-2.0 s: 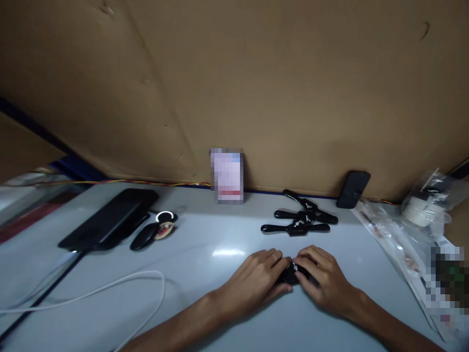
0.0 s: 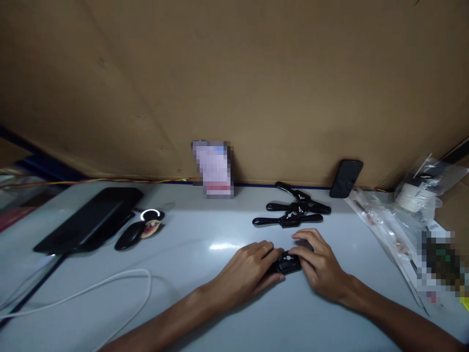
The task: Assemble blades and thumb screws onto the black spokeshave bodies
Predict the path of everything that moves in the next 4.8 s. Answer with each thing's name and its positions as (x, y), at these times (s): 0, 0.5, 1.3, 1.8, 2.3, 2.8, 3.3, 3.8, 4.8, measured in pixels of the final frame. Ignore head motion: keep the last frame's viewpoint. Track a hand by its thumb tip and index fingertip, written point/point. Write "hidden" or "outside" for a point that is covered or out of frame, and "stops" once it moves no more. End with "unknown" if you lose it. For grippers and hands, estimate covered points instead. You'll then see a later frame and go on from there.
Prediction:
right hand: (301, 256)/(284, 257) (298, 255)/(291, 257) (292, 258)/(283, 257) (300, 261)/(286, 268) (292, 260)/(289, 258) (288, 261)/(283, 251) (291, 261)/(298, 268) (300, 260)/(290, 247) (295, 263)/(284, 238)

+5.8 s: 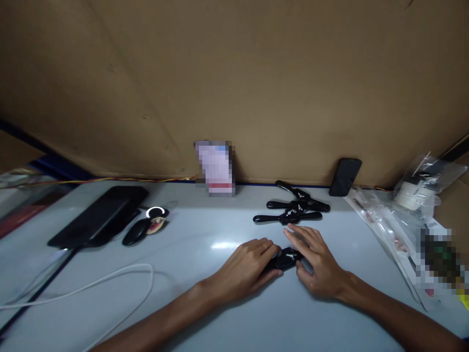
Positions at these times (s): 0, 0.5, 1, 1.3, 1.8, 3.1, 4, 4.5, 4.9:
black spokeshave body: (284, 260) (282, 263) (286, 265) (273, 269) (201, 243) (188, 239) stops
black spokeshave body: (289, 219) (289, 219) (289, 219) (289, 219) (289, 219) (289, 264) (285, 261) stops
black cap iron: hidden (287, 257) (298, 233) (320, 246) (340, 230) stops
gray steel blade: hidden hidden (295, 239) (306, 242) hidden (333, 245) stops
silver thumb screw: (289, 256) (296, 240) (301, 227) (314, 224) hidden (312, 222) stops
silver thumb screw: (289, 212) (289, 212) (289, 212) (289, 212) (289, 212) hidden (287, 254) stops
left hand: (280, 268)/(277, 260) (278, 270)/(286, 249) (277, 277)/(289, 268) (260, 277)/(274, 278) (185, 259)/(204, 246) (265, 280)/(278, 285) (263, 270)/(270, 273) stops
right hand: (299, 261)/(282, 234) (288, 251)/(288, 252) (299, 229)/(298, 234) (314, 235)/(321, 239) (302, 237)/(297, 217) (281, 256)/(286, 255) (300, 252)/(287, 251) (296, 258)/(283, 249) (293, 258)/(296, 265)

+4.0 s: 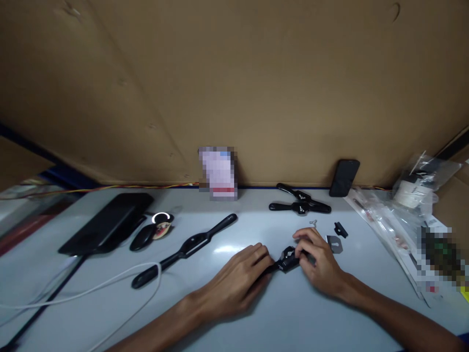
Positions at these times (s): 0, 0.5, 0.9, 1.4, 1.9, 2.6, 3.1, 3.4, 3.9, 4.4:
black spokeshave body: (288, 261) (287, 261) (287, 261) (289, 259) (288, 259) (291, 262) (265, 254) (246, 244) (240, 246) (229, 246)
black cap iron: (289, 257) (288, 257) (288, 257) (290, 256) (289, 257) (295, 256) (312, 232) (297, 253) stops
gray steel blade: hidden hidden hidden hidden hidden hidden (293, 251) (287, 260) stops
silver thumb screw: (290, 254) (289, 254) (289, 254) (289, 250) (290, 253) (297, 251) (314, 228) (326, 227) hidden hidden
left hand: (267, 270)/(274, 273) (267, 270)/(273, 273) (267, 270)/(273, 272) (268, 270)/(275, 271) (269, 269)/(274, 270) (258, 281)/(270, 281) (257, 258)/(258, 258) (255, 238)/(253, 231) (248, 246)/(268, 236) (252, 244)/(257, 245)
right hand: (303, 252)/(290, 251) (299, 258)/(286, 249) (296, 259)/(300, 264) (302, 247)/(297, 243) (299, 256)/(292, 222) (298, 249)/(296, 253) (312, 232)/(315, 235) (313, 228)/(312, 232) (303, 263)/(297, 263) (278, 205)/(268, 197)

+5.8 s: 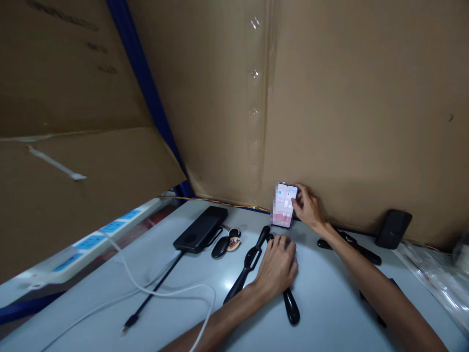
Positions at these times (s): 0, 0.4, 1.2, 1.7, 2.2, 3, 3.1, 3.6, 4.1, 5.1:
right hand: (292, 199)/(292, 185) (293, 206)/(294, 203) (288, 211)/(288, 210) (300, 212)/(299, 211) (301, 203)/(303, 202) stops

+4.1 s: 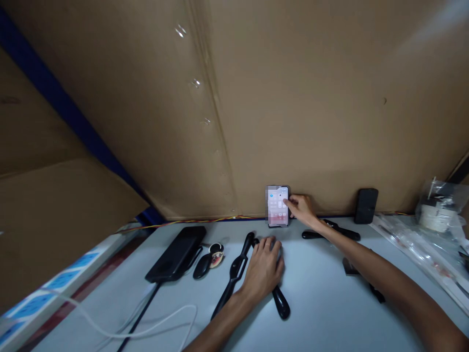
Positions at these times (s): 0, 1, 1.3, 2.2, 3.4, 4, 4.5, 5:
right hand: (281, 203)/(283, 200) (281, 203)/(283, 201) (281, 202)/(283, 200) (281, 203)/(283, 200) (282, 224)/(285, 217) stops

